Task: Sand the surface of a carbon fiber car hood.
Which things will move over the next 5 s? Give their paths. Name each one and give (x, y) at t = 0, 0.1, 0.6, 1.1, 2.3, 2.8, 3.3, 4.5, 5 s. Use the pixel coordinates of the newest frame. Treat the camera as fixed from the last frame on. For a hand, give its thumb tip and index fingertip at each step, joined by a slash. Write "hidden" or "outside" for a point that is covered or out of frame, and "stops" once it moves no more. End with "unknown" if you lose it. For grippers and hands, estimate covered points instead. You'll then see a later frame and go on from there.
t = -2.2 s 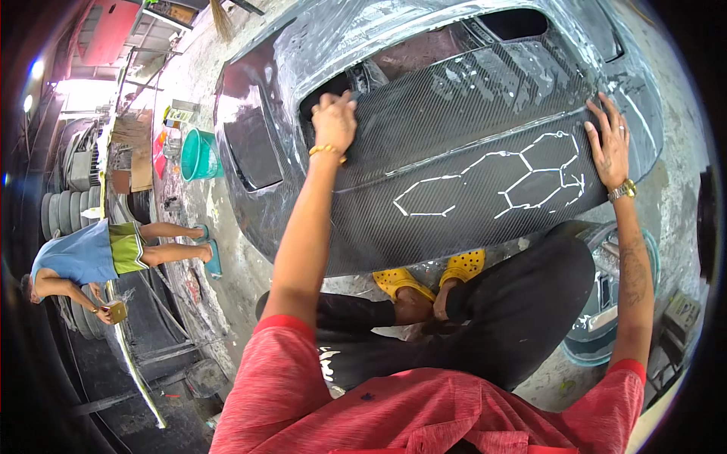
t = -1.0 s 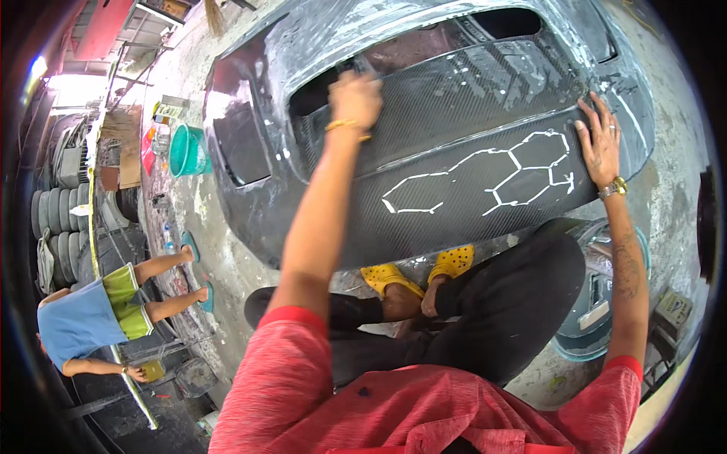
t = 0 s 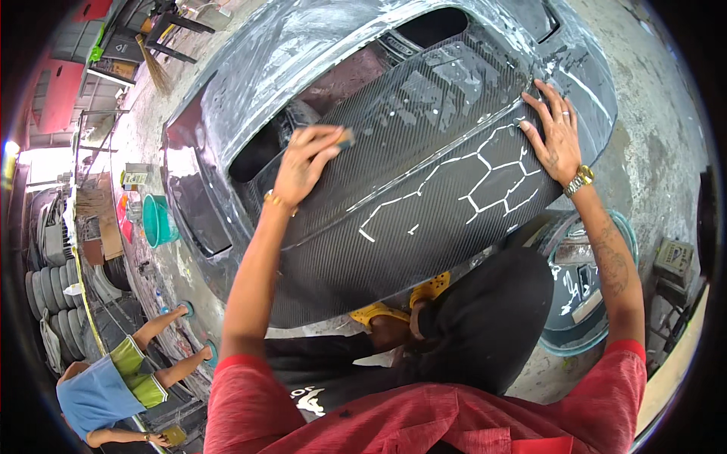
wooden sanding block: (338, 140) (352, 126) (349, 174) (358, 176) (351, 216) (338, 221) (332, 220) (337, 320) (327, 321)
dark sandpaper sheet: (346, 137) (361, 126) (361, 173) (370, 176) (368, 215) (355, 216) (347, 214) (318, 296) (326, 285)
left hand: (340, 145)/(345, 130) (353, 136)/(358, 120) (352, 182)/(360, 163) (358, 189)/(366, 170) (357, 219)/(365, 202) (340, 224)/(345, 207) (337, 224)/(341, 210) (292, 295)/(308, 276) (306, 311)/(316, 291)
right hand: (526, 123)/(527, 96) (526, 125)/(528, 96) (524, 123)/(527, 97) (524, 122)/(526, 96) (526, 117)/(527, 92) (529, 116)/(530, 92) (531, 116)/(531, 92) (331, 307)/(335, 290) (346, 302)/(352, 291)

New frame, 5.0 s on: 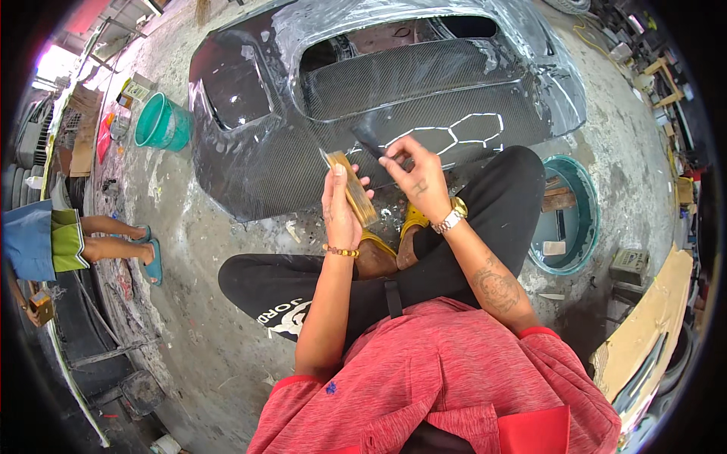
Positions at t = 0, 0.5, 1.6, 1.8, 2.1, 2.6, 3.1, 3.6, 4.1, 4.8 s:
wooden sanding block: (352, 188) (362, 206) (368, 208) (371, 208) (351, 178) (318, 108) (310, 111) (309, 72) (305, 89) (312, 75)
dark sandpaper sheet: (371, 143) (360, 176) (354, 177) (357, 175) (371, 121) (507, 70) (506, 77) (509, 78) hidden hidden
left hand: (341, 167)/(350, 159) (352, 173)/(356, 159) (332, 172)/(353, 163) (335, 169)/(354, 159) (336, 156)/(348, 152) (328, 119)/(314, 107) (318, 107)/(306, 104) (317, 83)/(310, 83) (316, 93)/(309, 91) (319, 85)/(312, 78)
right hand: (383, 164)/(392, 153) (365, 163)/(375, 162) (365, 150)/(376, 149) (366, 148)/(374, 143) (366, 135)/(370, 126) (498, 64)/(505, 59) (501, 74)/(506, 65) stops

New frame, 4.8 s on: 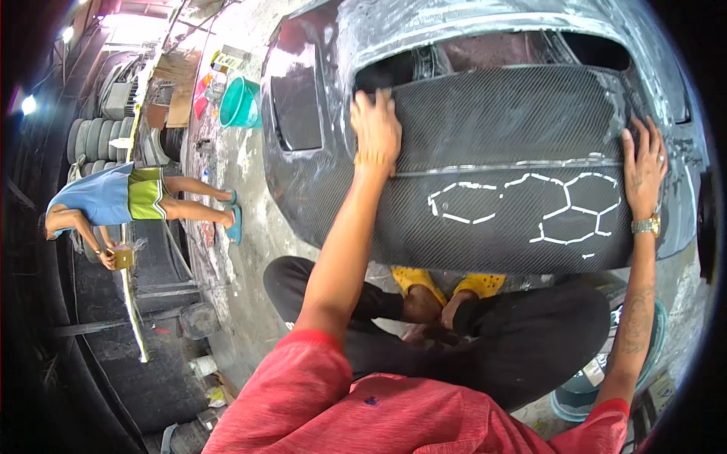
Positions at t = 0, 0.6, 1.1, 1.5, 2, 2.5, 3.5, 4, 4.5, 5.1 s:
wooden sanding block: (381, 93) (390, 83) (406, 90) (409, 87) (402, 83) (388, 80) (343, 156) (335, 197) (432, 277) (548, 358)
left hand: (388, 108)/(381, 96) (396, 95)/(391, 84) (408, 96)/(405, 89) (413, 93)/(413, 83) (407, 91)/(405, 83) (402, 93)/(400, 84) (347, 163)/(339, 150) (331, 209)/(328, 192) (404, 223)/(390, 186) (318, 174)/(314, 160)

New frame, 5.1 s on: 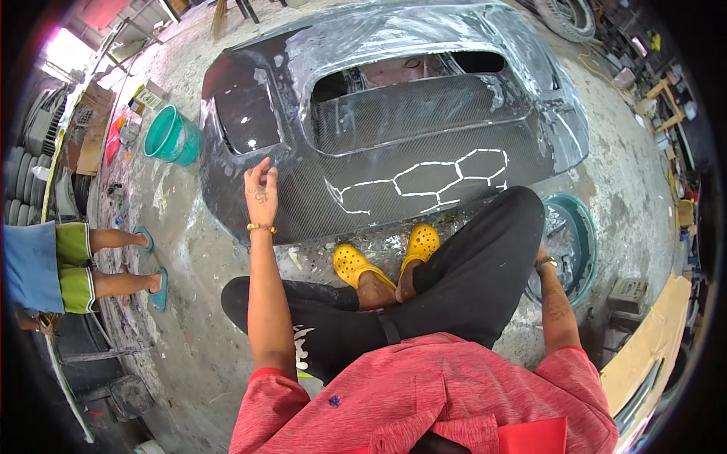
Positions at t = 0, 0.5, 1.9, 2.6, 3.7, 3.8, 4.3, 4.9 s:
wooden sanding block: (516, 234) (544, 273) hidden hidden hidden hidden hidden hidden
dark sandpaper sheet: hidden (563, 142) hidden hidden hidden hidden hidden (305, 119)
left hand: (272, 170)/(267, 159) (240, 148)/(226, 144) (231, 144)/(220, 145) stops
right hand: (524, 248)/(528, 238) (571, 128)/(566, 135) (299, 123)/(313, 104) (296, 127)/(315, 105) (300, 142)/(309, 117) (300, 140)/(310, 114) (298, 136)/(309, 111) (302, 130)/(312, 108)

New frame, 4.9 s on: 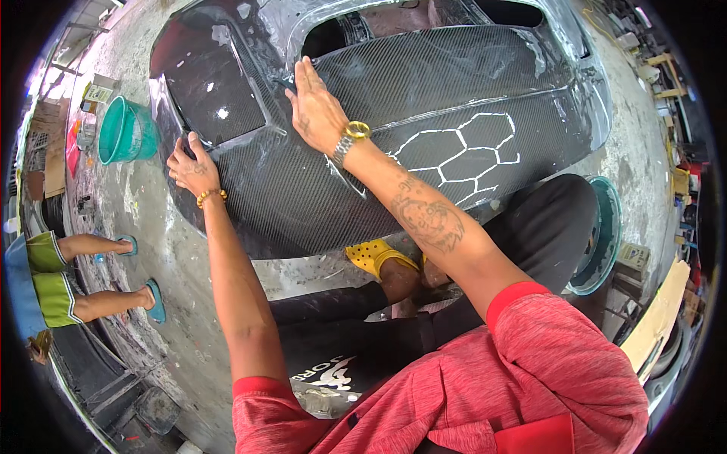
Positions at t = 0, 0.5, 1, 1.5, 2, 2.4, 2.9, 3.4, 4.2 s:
right hand: (291, 100)/(302, 67) (284, 90)/(310, 58) (294, 73)/(311, 56) (293, 82)/(311, 58) (266, 108)/(314, 53) (289, 70)/(308, 51) (267, 90)/(308, 51) (295, 118)/(317, 79) (296, 162)/(325, 94)

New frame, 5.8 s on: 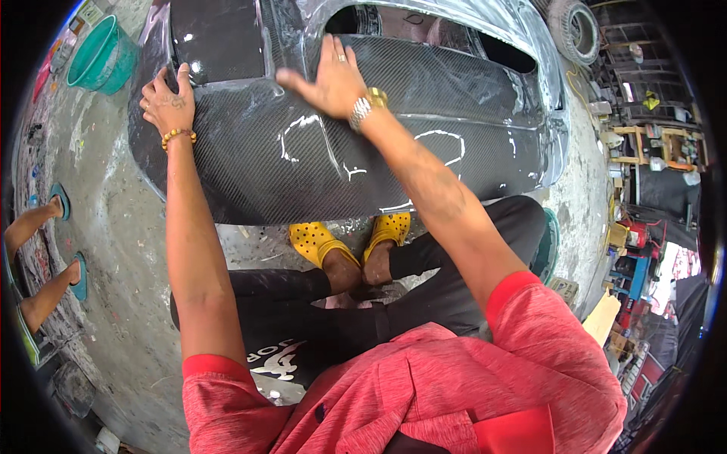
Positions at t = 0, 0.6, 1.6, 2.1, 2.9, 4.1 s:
right hand: (279, 93)/(332, 42) (285, 128)/(332, 59) (283, 167)/(330, 87) (280, 171)/(326, 92) (298, 199)/(334, 121) (291, 172)/(329, 86)

